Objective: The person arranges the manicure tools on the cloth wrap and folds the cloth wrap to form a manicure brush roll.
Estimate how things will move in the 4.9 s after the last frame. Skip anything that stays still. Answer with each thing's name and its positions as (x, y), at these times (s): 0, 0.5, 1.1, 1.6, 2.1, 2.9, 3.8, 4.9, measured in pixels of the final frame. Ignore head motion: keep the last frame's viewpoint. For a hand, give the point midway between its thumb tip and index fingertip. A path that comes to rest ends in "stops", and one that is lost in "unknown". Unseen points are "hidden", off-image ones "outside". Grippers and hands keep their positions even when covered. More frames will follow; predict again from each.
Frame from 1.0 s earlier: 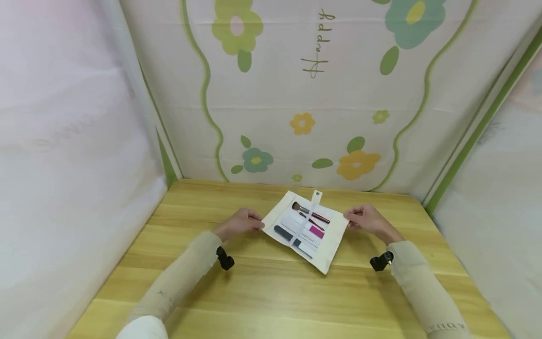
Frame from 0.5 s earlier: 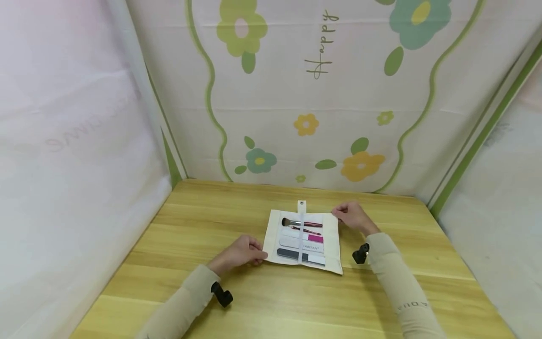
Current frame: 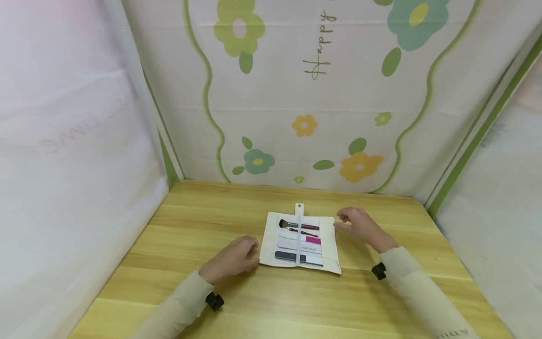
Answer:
white cloth wrap with manicure tools: (300, 241) (298, 242) (299, 237) (300, 234) (301, 234) (300, 232) (302, 226) (301, 224)
left hand: (258, 259) (262, 262) (263, 248) (266, 237) (281, 249) (278, 244) (279, 219) (291, 222)
right hand: (337, 223) (336, 266) (336, 257) (335, 244) (334, 242) (328, 249) (329, 224) (301, 205)

